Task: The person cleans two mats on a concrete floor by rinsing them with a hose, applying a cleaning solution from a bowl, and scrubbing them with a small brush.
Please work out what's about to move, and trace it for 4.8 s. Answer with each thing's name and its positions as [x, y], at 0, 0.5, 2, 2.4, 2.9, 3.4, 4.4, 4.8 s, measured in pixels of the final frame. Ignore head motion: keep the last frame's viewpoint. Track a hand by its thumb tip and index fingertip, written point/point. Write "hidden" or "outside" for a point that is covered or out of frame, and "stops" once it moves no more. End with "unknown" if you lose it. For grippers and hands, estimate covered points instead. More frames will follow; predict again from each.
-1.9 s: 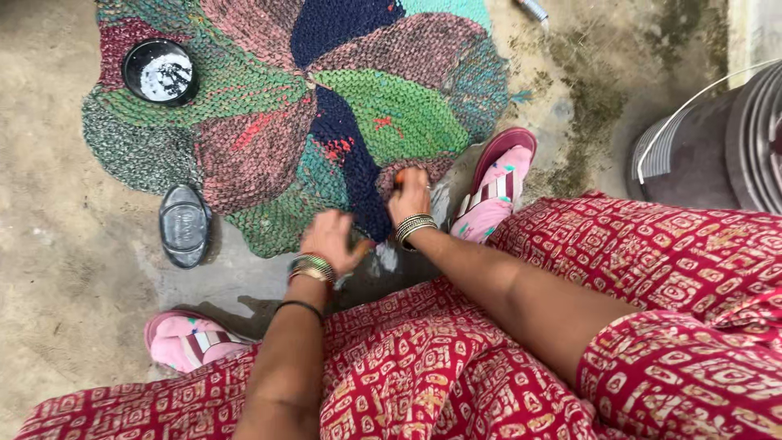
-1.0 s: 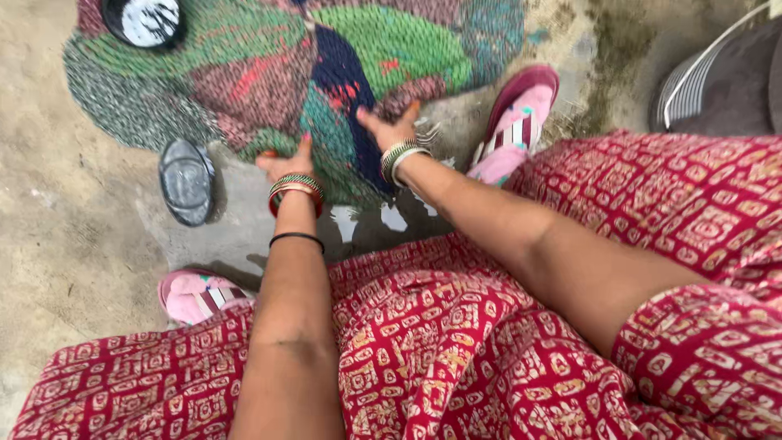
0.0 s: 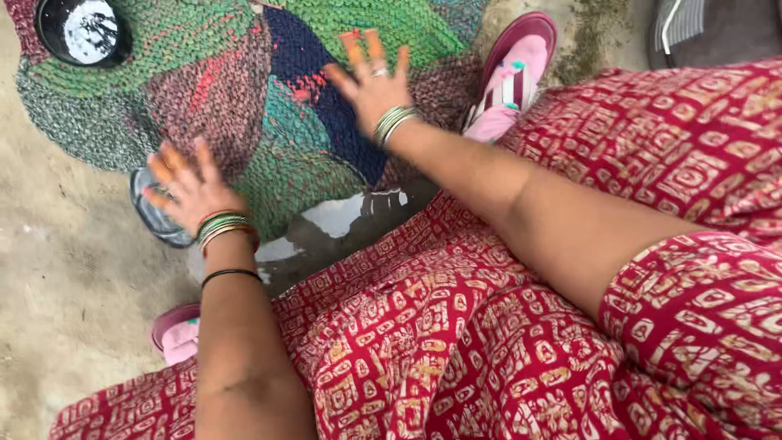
gray oval scrub brush: [156, 210] [156, 210] outside [294, 14] stops
left hand: [212, 185]/[197, 137] [271, 99]/[232, 48] [285, 101]/[235, 61] [347, 176]/[330, 151] [333, 149]/[307, 109] [320, 145]/[284, 111] [276, 45]/[225, 7] [271, 122]/[217, 84]
right hand: [361, 103]/[331, 67] [269, 96]/[252, 36] [297, 51]/outside [350, 136]/[333, 99] [343, 128]/[340, 65] [354, 143]/[347, 88] outside [323, 104]/[340, 38]

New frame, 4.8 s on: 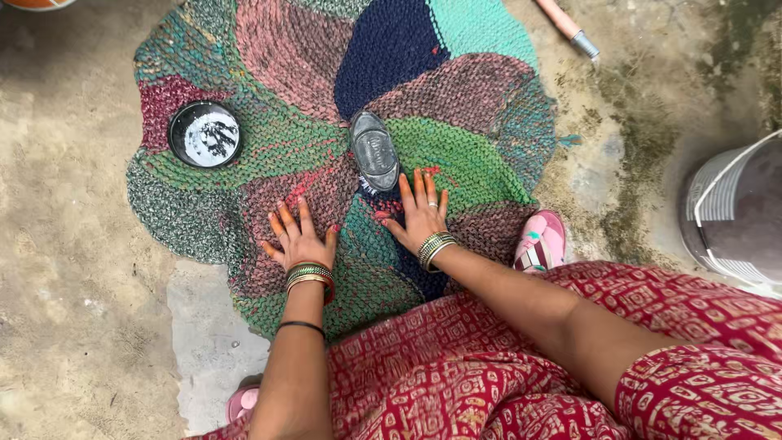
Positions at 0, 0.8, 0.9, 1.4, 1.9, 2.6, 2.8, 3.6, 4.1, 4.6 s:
gray oval scrub brush: [374, 152] [374, 152] [374, 152] [374, 152] [374, 152] [374, 152] [374, 152] [361, 139] [297, 152] [314, 150]
black bowl of white detergent: [205, 136] [205, 136] [205, 136] [260, 148] [279, 161] [277, 184] [275, 186] [198, 195] [196, 184] [179, 181]
left hand: [336, 230]/[299, 196] [365, 246]/[304, 200] [364, 243]/[308, 200] [366, 245]/[302, 198] [326, 210]/[258, 194] [315, 196]/[236, 188] [310, 197]/[245, 184] [241, 192]/[178, 202] [268, 175]/[235, 162] [283, 176]/[246, 148]
right hand: [383, 220]/[406, 171] [283, 178]/[274, 136] [255, 177]/[230, 139] [276, 175]/[281, 160] [286, 171]/[286, 154] [284, 102]/[287, 90] [285, 116]/[292, 86] [347, 165]/[342, 135] [295, 184]/[279, 136] [285, 168]/[281, 121]

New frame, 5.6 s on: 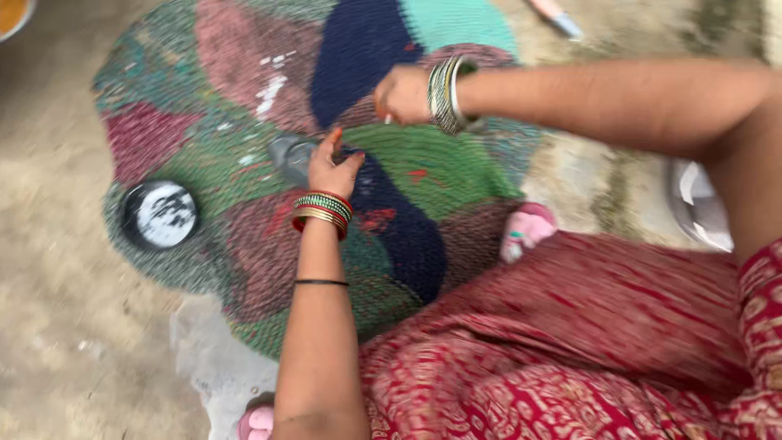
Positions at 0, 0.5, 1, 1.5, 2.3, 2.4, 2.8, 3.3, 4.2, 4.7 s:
gray oval scrub brush: [301, 160] [301, 160] [301, 160] [301, 160] [301, 160] [301, 160] [301, 160] [301, 160] [301, 160] [262, 132]
pink hose with gray nozzle: [550, 12] [550, 12] [550, 12] [550, 12] outside outside outside outside stops
left hand: [361, 152]/[338, 129] [388, 150]/[364, 126] [534, 91]/[539, 47] [547, 71]/[555, 41] [571, 49]/[590, 26] [568, 54]/[589, 28] [560, 81]/[575, 44] [493, 94]/[508, 70] [381, 127]/[383, 86] [278, 146]/[256, 112]
right hand: [387, 121]/[388, 118] [609, 53]/[635, 36] [560, 69]/[584, 39] [577, 53]/[591, 29] [589, 96]/[595, 85] [586, 99]/[590, 87] [576, 86]/[575, 65] [571, 62]/[575, 54] [400, 104]/[398, 89] [287, 154]/[269, 103]

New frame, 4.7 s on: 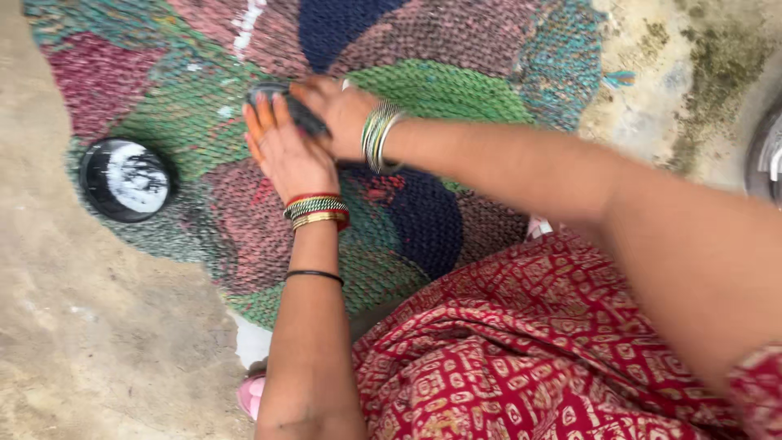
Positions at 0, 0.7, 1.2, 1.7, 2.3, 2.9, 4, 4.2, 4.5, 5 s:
gray oval scrub brush: [291, 110] [234, 47] outside outside outside outside [269, 91] [216, 46] [197, 33] outside
left hand: [304, 130]/[281, 94] [292, 74]/[187, 30] [305, 89]/[196, 45] [309, 96]/[205, 52] [310, 88]/[206, 44] [309, 90]/[207, 49] [257, 126]/[184, 95] [277, 135]/[210, 100] [278, 135]/[221, 102] [284, 135]/[231, 104]
right hand: [314, 137]/[294, 82] [230, 66]/[193, 12] outside outside outside outside [235, 115]/[210, 78] [188, 79]/[154, 43] [168, 69]/[132, 28] outside

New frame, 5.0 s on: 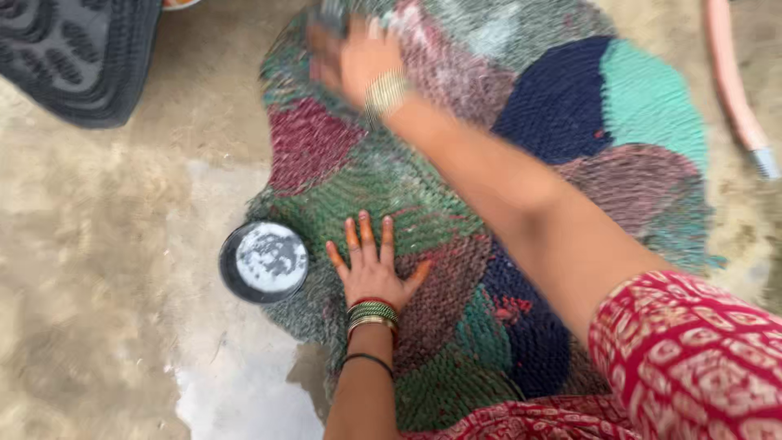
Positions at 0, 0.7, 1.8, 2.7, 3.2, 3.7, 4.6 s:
gray oval scrub brush: [332, 27] [371, 135] [378, 243] [313, 173] [427, 253] [421, 255] [413, 185]
left hand: [429, 265]/[385, 217] [430, 264]/[385, 215] [402, 272]/[352, 237] [407, 267]/[352, 237] [412, 270]/[352, 234] [415, 274]/[355, 237] [419, 240]/[362, 201]
right hand: [325, 97]/[320, 57] [358, 168]/[351, 127] [375, 265]/[363, 229] [318, 195]/[305, 161] [431, 264]/[408, 240] [423, 272]/[411, 234] [416, 193]/[420, 153]

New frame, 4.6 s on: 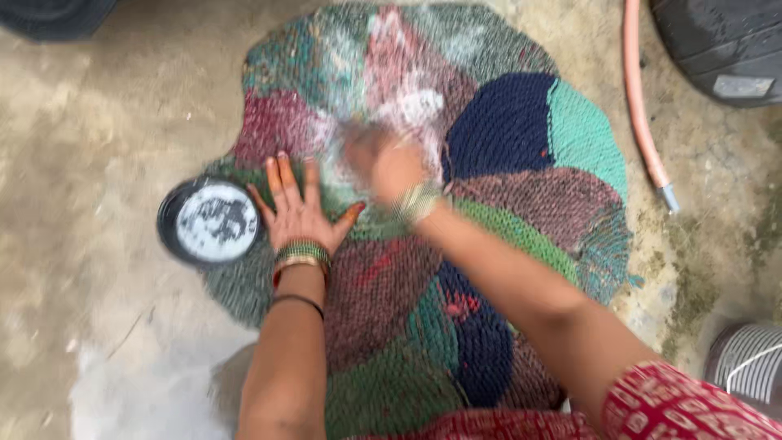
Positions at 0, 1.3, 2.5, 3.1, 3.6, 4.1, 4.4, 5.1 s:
gray oval scrub brush: [364, 147] [374, 77] [363, 311] [363, 311] [363, 311] [359, 300] [328, 315] [230, 299]
black bowl of white detergent: [209, 221] [209, 221] [198, 268] [132, 286] [94, 289] stops
left hand: [359, 209]/[305, 161] [356, 202]/[288, 152] [243, 286]/[185, 204] [220, 247]/[194, 193] [219, 279]/[223, 228] [231, 272]/[233, 228] [211, 267]/[225, 226] [202, 250]/[185, 227]
right hand: [362, 164]/[372, 125] [353, 102]/[364, 62] [253, 268]/[233, 227] [308, 265]/[285, 232] [321, 297]/[309, 271] [324, 287]/[304, 236] [329, 300]/[324, 251] [255, 278]/[250, 239]

